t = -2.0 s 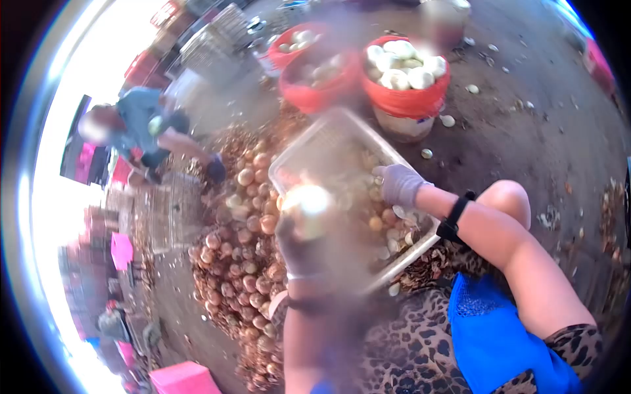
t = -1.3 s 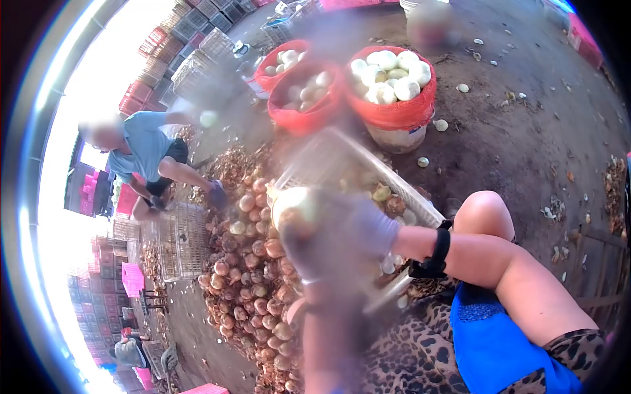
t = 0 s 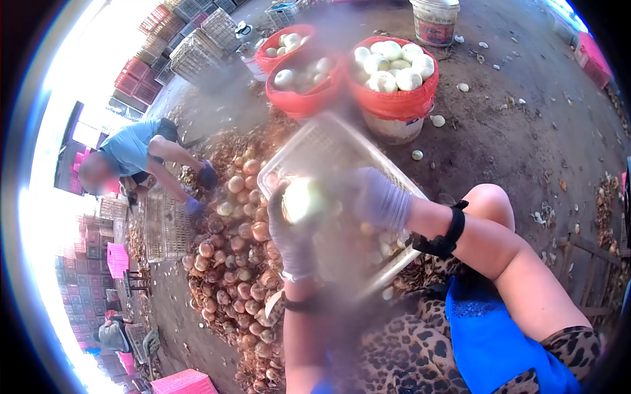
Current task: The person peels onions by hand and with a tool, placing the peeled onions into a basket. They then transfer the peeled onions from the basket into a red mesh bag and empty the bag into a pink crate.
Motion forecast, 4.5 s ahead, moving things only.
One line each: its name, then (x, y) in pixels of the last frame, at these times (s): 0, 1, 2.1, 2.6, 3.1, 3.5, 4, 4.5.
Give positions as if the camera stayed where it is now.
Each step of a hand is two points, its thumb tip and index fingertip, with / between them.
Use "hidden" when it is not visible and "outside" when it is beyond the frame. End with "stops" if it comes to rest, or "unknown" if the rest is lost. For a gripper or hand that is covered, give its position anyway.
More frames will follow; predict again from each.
white peeled onion: (302, 200) (296, 206) (310, 213) (303, 209) (309, 212) (309, 214) (304, 216) (318, 227)
small paring knife: hidden hidden hidden hidden hidden (326, 192) (328, 217) (353, 162)
left hand: (317, 211)/(288, 184) (266, 208)/(298, 187) (286, 227)/(307, 189) (267, 222)/(315, 185) (286, 216)/(320, 196) (286, 211)/(329, 194) (283, 212)/(320, 196) (302, 236)/(322, 203)
right hand: (331, 194)/(325, 191) (325, 213)/(315, 196) (340, 181)/(328, 174) (326, 199)/(314, 189) (331, 194)/(323, 186) (338, 218)/(314, 193) (340, 220)/(313, 202) (348, 174)/(341, 162)

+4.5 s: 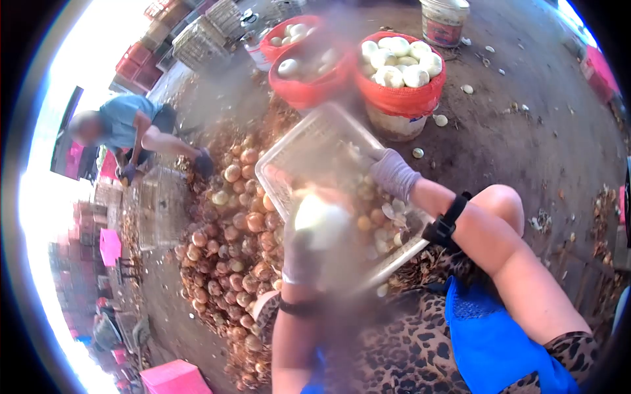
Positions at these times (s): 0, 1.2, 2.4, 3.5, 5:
white peeled onion: (321, 219) (312, 191) (298, 206) (318, 217) (296, 211)
small paring knife: (359, 154) hidden hidden (340, 206) hidden
left hand: (306, 228)/(326, 194) (317, 223)/(262, 171) (305, 218)/(306, 184) (316, 227)/(329, 203) (293, 233)/(304, 199)
right hand: (353, 166)/(346, 153) (337, 202)/(319, 175) (349, 194)/(333, 157) (358, 216)/(326, 197) (354, 210)/(345, 191)

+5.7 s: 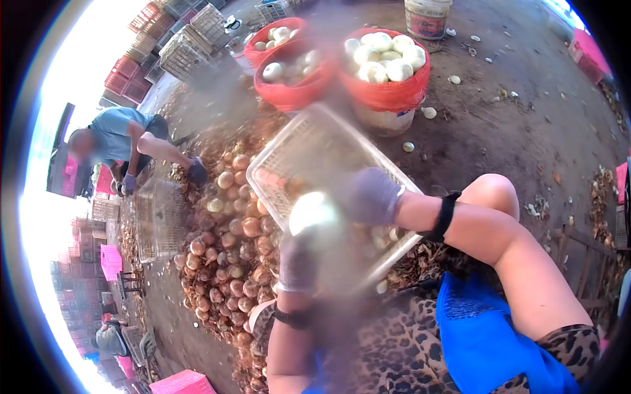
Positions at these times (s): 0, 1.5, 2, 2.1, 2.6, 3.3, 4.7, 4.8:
white peeled onion: (314, 216) (283, 71) hidden hidden hidden (300, 79) stops
small paring knife: hidden hidden (380, 219) (367, 228) (358, 231) hidden (316, 211) (313, 211)
left hand: (311, 232)/(316, 203) (257, 107)/(268, 102) (246, 339)/(250, 339) (264, 340)/(268, 341) (263, 288)/(264, 291) (214, 219)/(216, 201) (269, 228)/(277, 196) (259, 228)/(292, 196)
right hand: (336, 197)/(329, 182) (406, 183)/(404, 174) (398, 222)/(390, 210) (386, 234)/(378, 223) (365, 237)/(354, 224) (282, 237)/(267, 212) (355, 223)/(351, 214) (358, 222)/(349, 211)

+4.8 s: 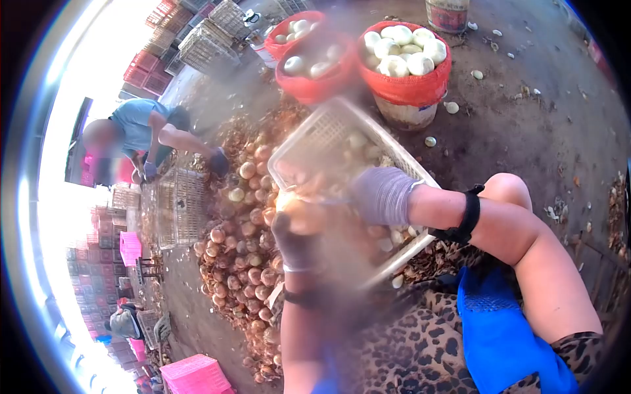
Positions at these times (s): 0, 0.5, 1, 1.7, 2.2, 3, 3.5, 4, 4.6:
round onion: (298, 210) (297, 210) (306, 205) (303, 207) (316, 197) (327, 210) (265, 198) (268, 188) (297, 183)
small paring knife: (330, 200) (333, 195) (337, 189) (337, 191) (337, 193) (319, 205) (309, 213) hidden hidden
left hand: (277, 215)/(310, 185) (310, 226)/(292, 189) (312, 225)/(299, 185) (295, 228)/(304, 183) (300, 200)/(333, 176) (327, 223)/(324, 190) (276, 207)/(272, 187) (272, 204)/(266, 178) (271, 198)/(289, 159)
right hand: (374, 212)/(366, 201) (361, 229)/(359, 225) (346, 203)/(343, 188) (369, 166)/(368, 148) (346, 201)/(334, 172) (375, 199)/(361, 184) (326, 228)/(323, 215) (324, 217)/(317, 205) (330, 167)/(328, 168)

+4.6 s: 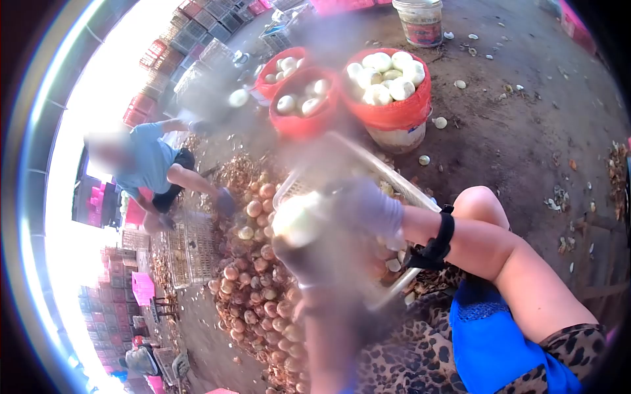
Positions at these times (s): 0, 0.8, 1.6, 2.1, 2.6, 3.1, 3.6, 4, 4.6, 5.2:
round onion: (299, 219) (316, 214) (313, 215) (332, 208) (361, 207) (375, 212) (297, 99) (304, 83) stops
small paring knife: hidden hidden hidden hidden (391, 112) (426, 70) (416, 98) (363, 181) (343, 219) (331, 224)
left hand: (278, 233)/(290, 199) (272, 235)/(307, 205) (279, 237)/(307, 198) (285, 230)/(324, 201) (316, 251)/(308, 191) (328, 226)/(371, 195) (260, 134)/(271, 124) (247, 306)/(251, 302) (288, 238)/(279, 232) (288, 232)/(283, 227)
right hand: (325, 202)/(324, 203) (334, 200)/(333, 179) (328, 194)/(331, 198) (337, 200)/(330, 191) (372, 147)/(370, 150) (410, 77)/(417, 95) (403, 120)/(404, 127) (369, 211)/(374, 210) (353, 230)/(346, 216) (339, 234)/(335, 226)

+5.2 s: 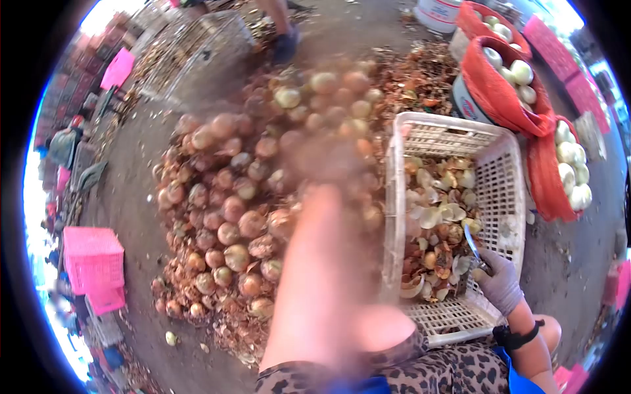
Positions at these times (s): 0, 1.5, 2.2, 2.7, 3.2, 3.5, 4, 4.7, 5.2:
large orange-skinned onion: hidden (552, 329) (564, 338) (566, 337) (439, 272) (522, 326) (536, 349) (561, 355) (558, 313)
small paring knife: (474, 246) (575, 336) (534, 319) (528, 323) (522, 326) (503, 294) (562, 327) hidden hidden
left hand: (369, 163)/(363, 148) (559, 344)/(567, 292) (564, 373)/(568, 298) (562, 366)/(578, 290) (429, 254)/(474, 238) (512, 347)/(540, 297) (553, 360)/(542, 316) (560, 384)/(565, 320) (579, 313)/(573, 272)
right hand: (478, 271)/(475, 253) (568, 348)/(572, 330) (530, 338)/(526, 332) (528, 333)/(526, 327) (526, 335)/(528, 328) (492, 326)/(492, 320) (554, 343)/(559, 323) (549, 312)/(552, 301) (561, 348)/(575, 317)

